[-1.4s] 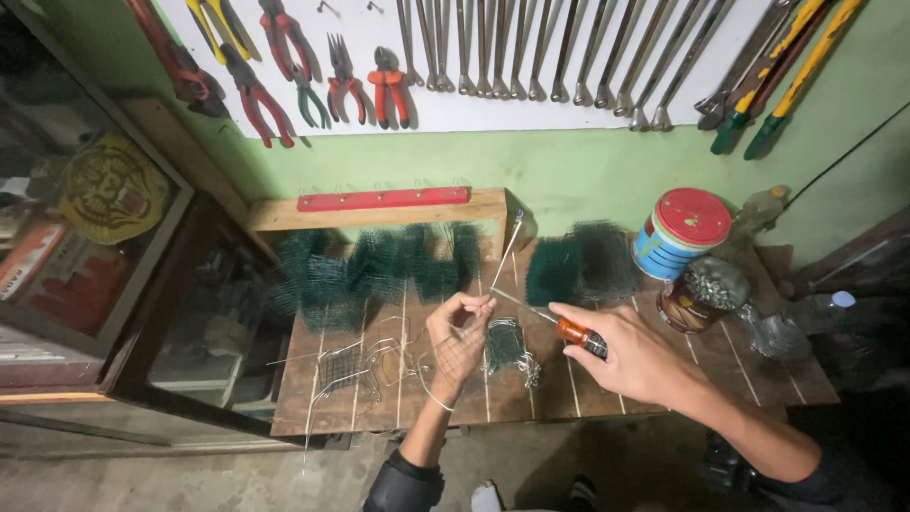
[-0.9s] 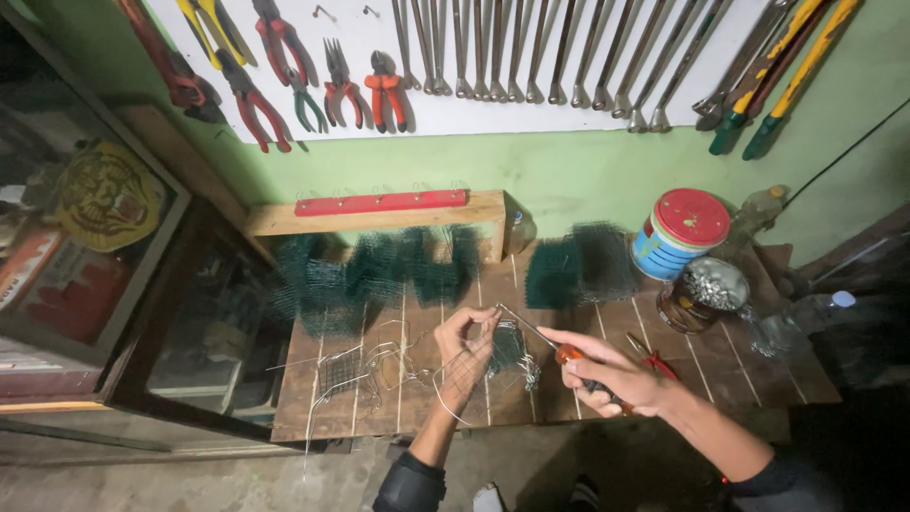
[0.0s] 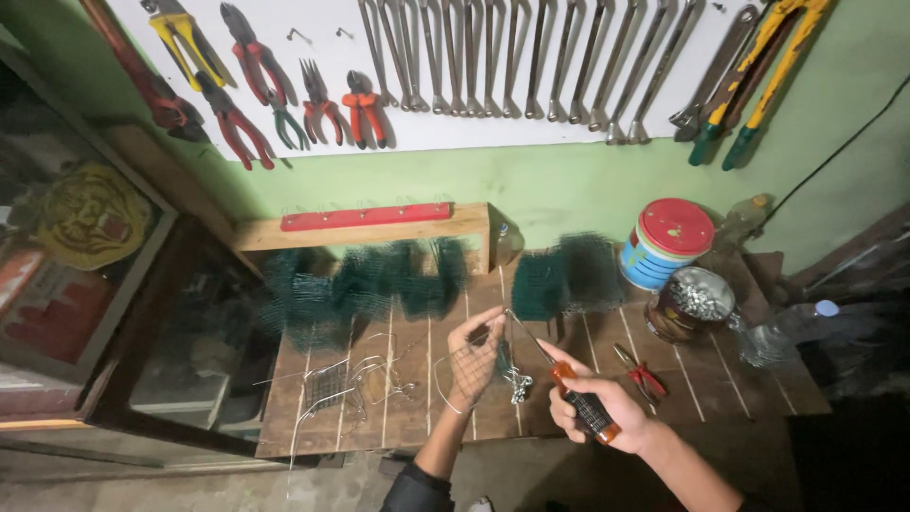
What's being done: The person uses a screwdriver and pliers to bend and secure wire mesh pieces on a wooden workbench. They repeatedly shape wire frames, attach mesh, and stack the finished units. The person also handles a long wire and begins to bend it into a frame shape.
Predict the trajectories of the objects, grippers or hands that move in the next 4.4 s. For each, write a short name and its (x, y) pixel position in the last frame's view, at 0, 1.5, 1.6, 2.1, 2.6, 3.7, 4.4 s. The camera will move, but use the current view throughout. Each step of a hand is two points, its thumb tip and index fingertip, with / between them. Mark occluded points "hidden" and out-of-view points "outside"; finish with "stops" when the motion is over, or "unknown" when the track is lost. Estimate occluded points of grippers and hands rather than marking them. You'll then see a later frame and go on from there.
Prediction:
orange and black screwdriver: (563, 375) (640, 385) (640, 385) (643, 388) (649, 384) (615, 361) (625, 338)
wire frame with mesh panel and rod: (468, 370) (535, 377) (535, 377) (538, 382) (539, 382) (536, 369) (515, 366)
left hand: (504, 321)/(503, 308) (568, 316)/(567, 301) (567, 317)/(567, 303) (577, 321)/(577, 307) (573, 318)/(576, 306) (555, 336)/(573, 323) (558, 326)/(559, 318)
right hand: (567, 382)/(539, 345) (647, 393)/(618, 358) (648, 393)/(617, 359) (647, 408)/(623, 358) (654, 397)/(623, 356) (652, 421)/(623, 359) (701, 378)/(637, 318)

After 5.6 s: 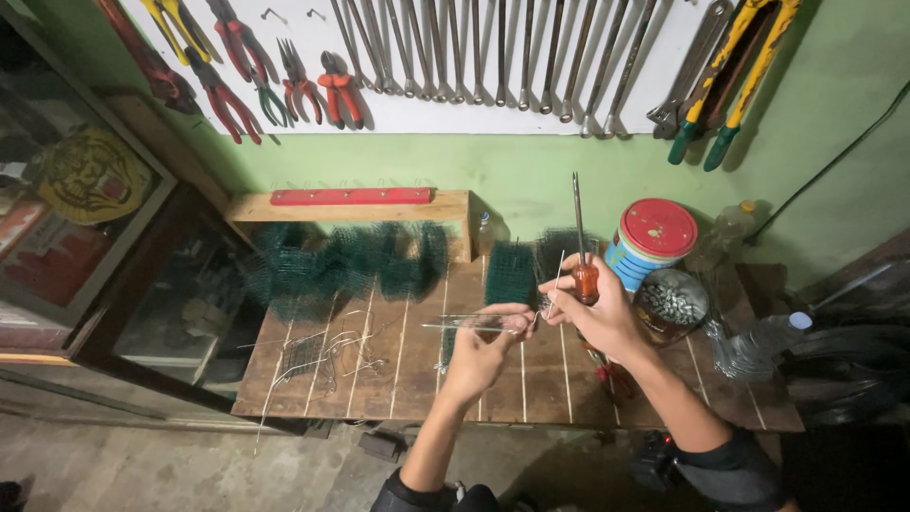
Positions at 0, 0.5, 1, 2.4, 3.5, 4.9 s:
orange and black screwdriver: (586, 277) (566, 289) (582, 277) (614, 261) (585, 286) (472, 330)
wire frame with mesh panel and rod: (479, 324) (477, 353) (477, 342) (574, 299) (552, 301) (469, 240)
left hand: (521, 325)/(526, 312) (532, 329)/(534, 322) (525, 322)/(527, 309) (538, 293)/(537, 275) (523, 301)/(528, 286) (473, 216)/(457, 202)
right hand: (558, 291)/(563, 266) (549, 308)/(543, 259) (554, 295)/(554, 273) (584, 262)/(588, 251) (561, 299)/(564, 279) (458, 376)/(466, 307)

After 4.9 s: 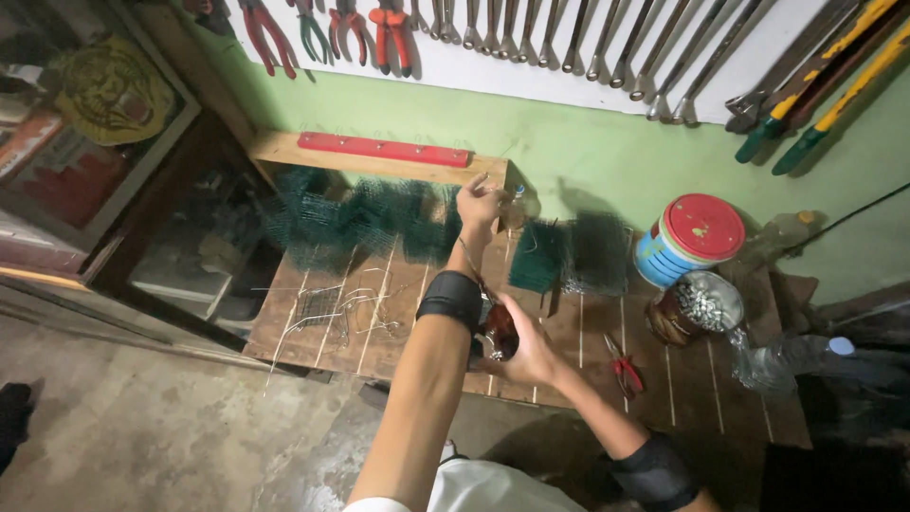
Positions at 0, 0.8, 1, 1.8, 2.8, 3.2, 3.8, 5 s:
orange and black screwdriver: (496, 319) (529, 279) (533, 279) (576, 256) (580, 269) (567, 280) (565, 283) (534, 283)
wire frame with mesh panel and rod: (495, 216) (505, 237) (512, 223) (497, 277) (491, 305) (464, 292) (455, 277) (436, 292)
left hand: (504, 192)/(488, 174) (503, 196)/(492, 179) (500, 196)/(492, 182) (499, 244)/(514, 249) (449, 282)/(470, 270) (503, 293)/(515, 273) (473, 307)/(471, 237) (397, 251)/(422, 225)
right hand: (475, 365)/(492, 293) (503, 329)/(523, 253) (506, 324)/(527, 249) (547, 257)/(559, 236) (548, 268)/(569, 253) (535, 280)/(555, 259) (527, 286)/(550, 265) (493, 288)/(519, 268)

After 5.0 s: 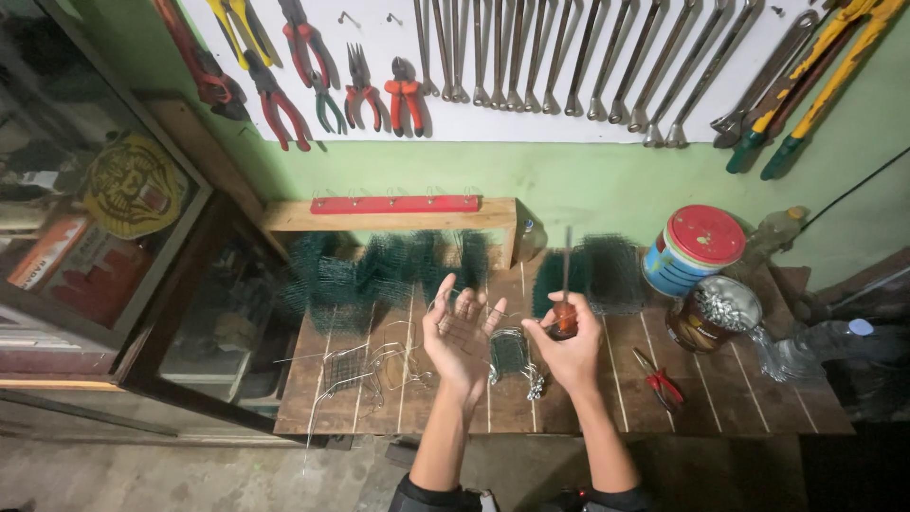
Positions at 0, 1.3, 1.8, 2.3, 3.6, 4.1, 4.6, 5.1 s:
orange and black screwdriver: (564, 311) (593, 298) (624, 298) (689, 282) (700, 371) stops
wire frame with mesh panel and rod: (476, 334) (494, 341) (531, 355) (615, 320) (633, 328) (619, 339) stops
left hand: (439, 302)/(453, 274) (550, 329)/(545, 309) (562, 324)/(558, 298) (627, 305)/(633, 292) (605, 303)/(595, 291) (574, 312)/(568, 302) stops
right hand: (527, 322)/(549, 300) (559, 307)/(572, 286) (590, 305)/(603, 284) (655, 294)/(666, 271) (696, 358)/(681, 347) (695, 308)/(677, 295) (691, 316)/(675, 305) (680, 304)/(668, 291)

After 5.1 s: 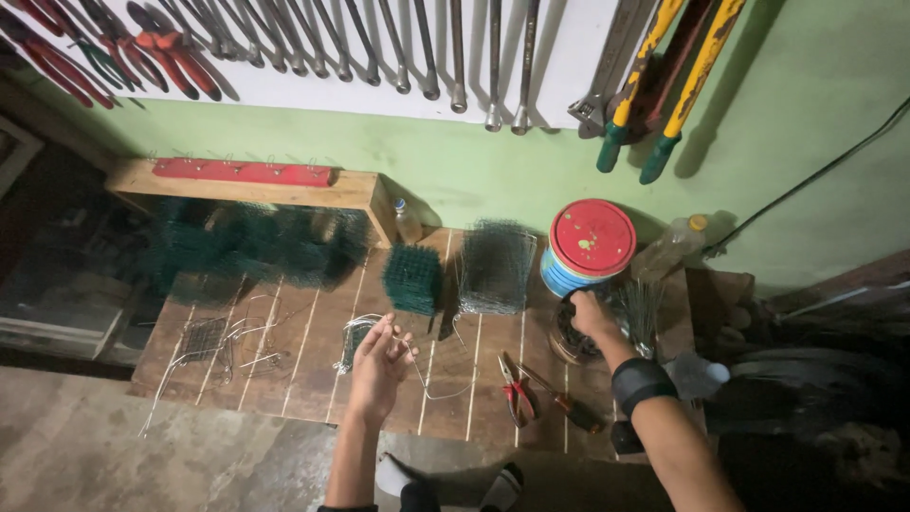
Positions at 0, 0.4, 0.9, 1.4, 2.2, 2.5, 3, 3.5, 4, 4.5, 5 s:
wire frame with mesh panel and rod: (438, 363) (462, 306) (484, 296) (432, 310) (417, 240) (413, 233) (396, 239) (310, 335) (303, 366) (304, 370) (314, 375)
small silver metal weight: hidden hidden hidden (563, 309) (394, 194) (391, 186) (372, 190) (352, 284) (354, 313) (343, 322) (348, 324)
left hand: (387, 329)/(393, 314) (425, 306)/(428, 292) (452, 296)/(456, 282) (393, 299)/(398, 283) (382, 184)/(394, 177) (376, 181)/(390, 174) (356, 181)/(374, 172) (255, 282)/(274, 267) (261, 320)/(280, 303) (269, 331)/(287, 314) (289, 338)/(309, 324)
right hand: (576, 316)/(568, 299) (567, 313)/(571, 304) (567, 302)/(570, 300) (564, 312)/(574, 301) (384, 182)/(390, 159) (379, 179)/(388, 155) (365, 184)/(377, 148) (344, 300)/(358, 275) (348, 324)/(361, 304) (338, 328)/(350, 317) (340, 330)/(354, 319)

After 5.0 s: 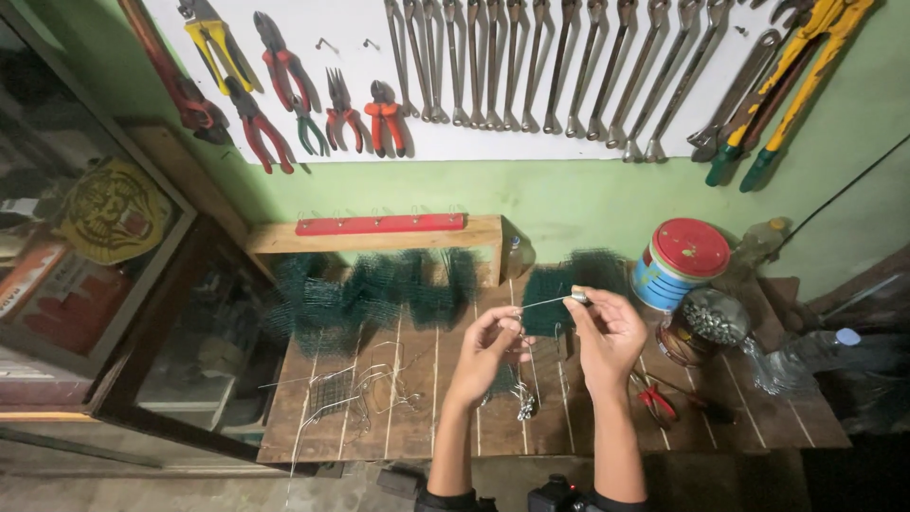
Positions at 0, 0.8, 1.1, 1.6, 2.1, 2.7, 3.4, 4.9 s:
small silver metal weight: (579, 297) (574, 297) (575, 297) (586, 301) (588, 302) (581, 304) (532, 308) (500, 299)
left hand: (515, 322)/(522, 311) (511, 325)/(517, 312) (512, 325)/(518, 313) (520, 328)/(527, 316) (521, 326)/(527, 312) (521, 326)/(525, 313) (527, 324)/(532, 305) (497, 314)/(509, 307)
right hand: (570, 304)/(585, 292) (568, 305)/(579, 292) (568, 305)/(580, 292) (575, 306)/(591, 300) (582, 309)/(596, 299) (575, 313)/(587, 300) (550, 323)/(560, 299) (541, 331)/(547, 306)

